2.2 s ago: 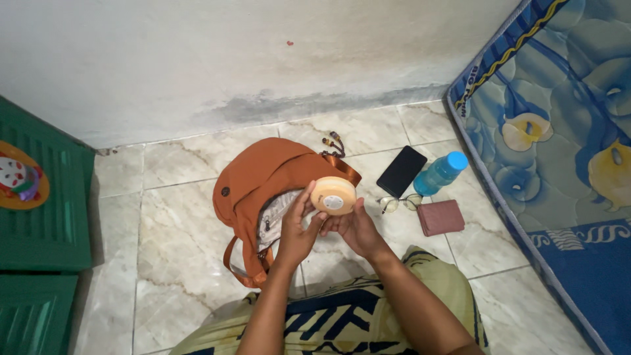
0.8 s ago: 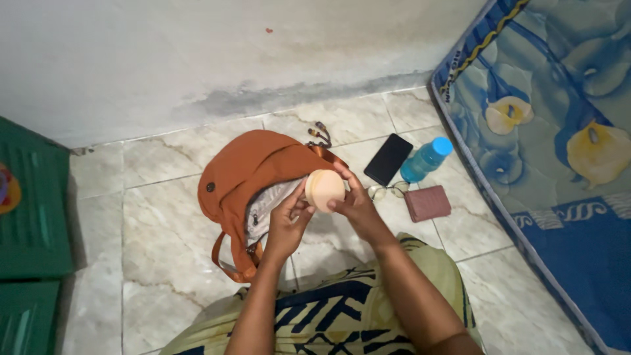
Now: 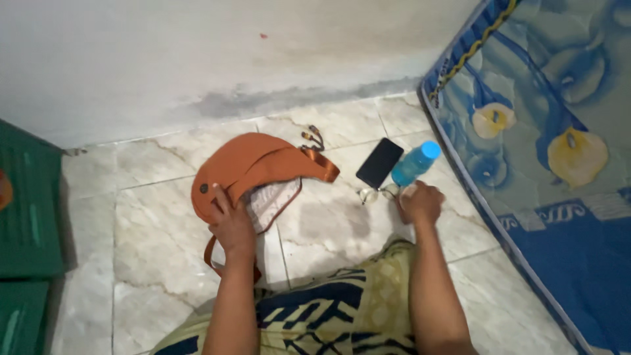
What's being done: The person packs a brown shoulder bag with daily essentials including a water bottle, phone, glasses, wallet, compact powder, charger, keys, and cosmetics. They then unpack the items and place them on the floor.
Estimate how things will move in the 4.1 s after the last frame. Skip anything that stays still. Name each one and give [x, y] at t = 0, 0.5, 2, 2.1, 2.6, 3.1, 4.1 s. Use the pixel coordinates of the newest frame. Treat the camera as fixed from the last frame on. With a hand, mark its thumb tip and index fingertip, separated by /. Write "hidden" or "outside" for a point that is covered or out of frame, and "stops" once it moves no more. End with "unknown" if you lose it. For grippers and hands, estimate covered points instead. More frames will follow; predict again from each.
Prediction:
brown shoulder bag: [248, 179] [248, 180] [242, 180] [245, 183] [244, 184] [242, 184] [246, 192]
white charger with coiled cable: hidden hidden [257, 200] [258, 204] [264, 202] [275, 189] [308, 195]
left hand: [241, 211]/[242, 197] [224, 204]/[209, 186] [234, 213]/[239, 190] [234, 214]/[235, 187] [225, 218]/[222, 182] [236, 190]/[237, 180] [305, 210]/[314, 202]
right hand: [405, 195]/[416, 183] [265, 172]/[261, 168] [267, 212]/[259, 189] [267, 213]/[259, 192] [271, 218]/[266, 190] [275, 206]/[268, 178] [304, 208]/[314, 178]

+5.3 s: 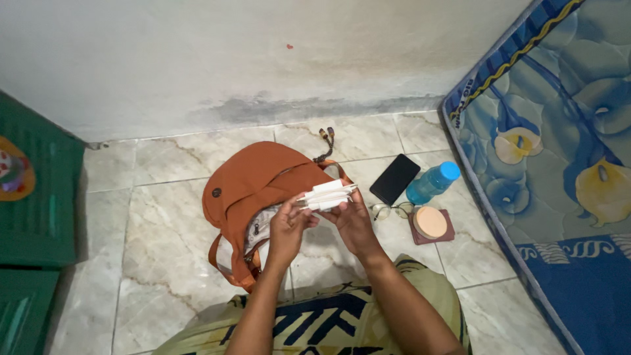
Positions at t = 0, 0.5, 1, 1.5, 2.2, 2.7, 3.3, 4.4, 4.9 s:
white charger with coiled cable: [326, 195] [326, 197] [327, 196] [328, 199] [329, 202] [312, 202] [333, 207] [442, 196] [450, 199]
left hand: [309, 210]/[307, 195] [305, 210]/[303, 194] [308, 212]/[304, 193] [309, 214]/[295, 186] [313, 219]/[306, 191] [290, 206]/[292, 190] [321, 211]/[314, 195] [250, 217]/[238, 192] [238, 210]/[235, 192]
right hand: [343, 203]/[339, 181] [340, 209]/[343, 185] [339, 207]/[343, 185] [342, 207]/[345, 187] [350, 199]/[334, 187] [337, 210]/[320, 198] [326, 227]/[332, 190] [435, 200]/[455, 184] [303, 218]/[290, 215]

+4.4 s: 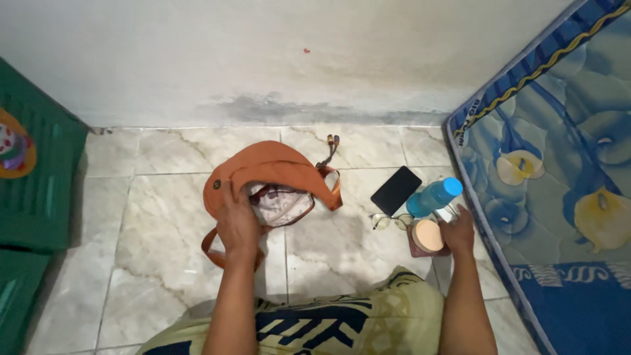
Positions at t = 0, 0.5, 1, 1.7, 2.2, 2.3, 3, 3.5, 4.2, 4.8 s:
keys with fob and red lanyard: [266, 191] [266, 191] [261, 196] [299, 169] [357, 193] [361, 201] [350, 238] [336, 228] [340, 224] [334, 221]
left hand: [255, 214]/[246, 188] [244, 207]/[243, 189] [245, 204]/[249, 189] [302, 215]/[306, 208] [294, 206]/[303, 183] [301, 207]/[307, 184] [338, 231]/[331, 196] [321, 215]/[319, 193] [309, 206]/[316, 200] [300, 202]/[308, 199]
right hand: [439, 215]/[460, 201] [307, 221]/[294, 216] [266, 202]/[263, 199] [311, 140]/[307, 134] [440, 156]/[435, 156] [435, 173]/[429, 169] [344, 221]/[334, 210] [341, 216]/[336, 205] [346, 211]/[339, 199] [342, 213]/[337, 199]

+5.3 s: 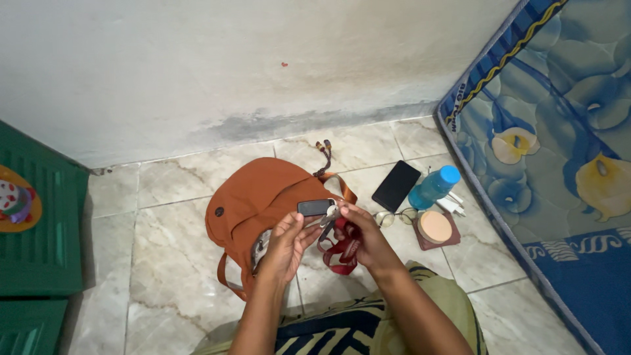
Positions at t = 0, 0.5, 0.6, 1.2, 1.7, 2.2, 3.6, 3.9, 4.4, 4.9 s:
keys with fob and red lanyard: [334, 231] [335, 231] [336, 231] [353, 228] [469, 220] [454, 237] [467, 247] stops
black spray bottle: hidden hidden hidden hidden hidden hidden hidden [270, 213] [333, 216] [339, 205]
left hand: [299, 215]/[310, 215] [297, 214]/[311, 212] [297, 214]/[311, 211] [321, 227]/[323, 215] [276, 248]/[272, 236] [245, 210]/[236, 193] [238, 226]/[239, 201] [243, 223]/[245, 202] [312, 232]/[309, 202] [307, 222]/[310, 203]
right hand: [344, 209]/[331, 204] [339, 216]/[332, 205] [340, 216]/[332, 204] [362, 209]/[351, 205] [479, 198]/[480, 198] [460, 215]/[454, 214] [269, 196]/[266, 187] [282, 221]/[285, 211] [356, 205]/[350, 204] [375, 199]/[369, 186]

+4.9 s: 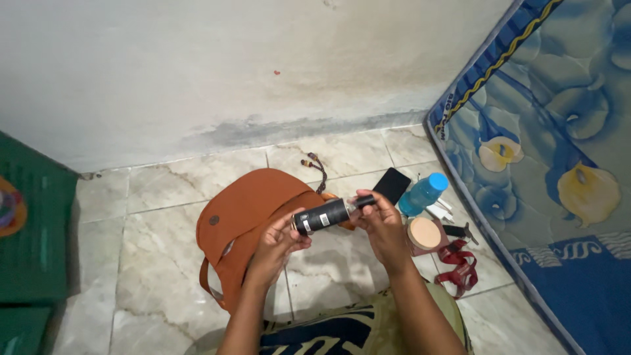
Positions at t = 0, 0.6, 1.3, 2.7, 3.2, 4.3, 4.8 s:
brown shoulder bag: [251, 219] [251, 219] [251, 219] [251, 219] [251, 219] [259, 209] [253, 211]
black spray bottle: [330, 214] [329, 212] [327, 212] [326, 216] [334, 219] [384, 154] [381, 152]
left hand: [298, 231]/[302, 211] [292, 231]/[298, 213] [290, 228]/[292, 207] [302, 237]/[297, 223] [295, 223]/[311, 231] [242, 238]/[244, 210] [241, 231]/[244, 202]
right hand: [366, 207]/[360, 194] [366, 206]/[359, 196] [364, 209]/[358, 200] [359, 216]/[358, 192] [361, 211]/[346, 196] [378, 149]/[395, 145] [250, 227]/[246, 222]

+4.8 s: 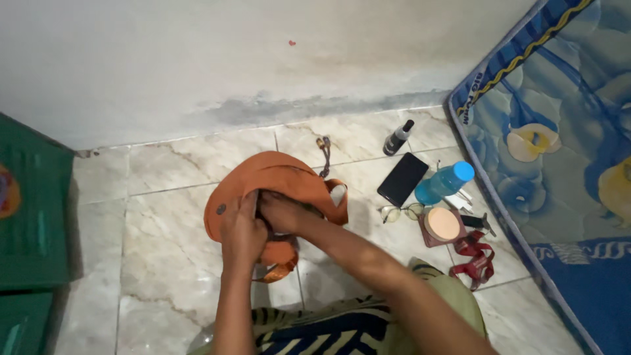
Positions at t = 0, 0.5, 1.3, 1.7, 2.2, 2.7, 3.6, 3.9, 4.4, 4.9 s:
brown shoulder bag: [264, 199] [267, 204] [258, 210] stops
dark red lip gloss tube: hidden hidden [348, 217] [350, 206] [343, 201] [341, 200] [341, 198] [340, 196] [342, 202] [339, 202]
left hand: [252, 220]/[255, 188] [229, 217]/[218, 188] [324, 213]/[327, 199] [320, 219]/[321, 203] [310, 211]/[309, 198] [307, 208]/[307, 197] [308, 208]/[308, 194] [310, 210]/[308, 193] [312, 212]/[313, 203] [319, 216]/[314, 206]
right hand: [261, 213]/[256, 207] [264, 197]/[264, 187] [357, 226]/[356, 210] [374, 209]/[377, 193] [366, 208]/[370, 193] [369, 203]/[373, 196] [368, 201]/[368, 185] [367, 199]/[366, 183] [374, 197]/[367, 199] [367, 199]/[363, 187]

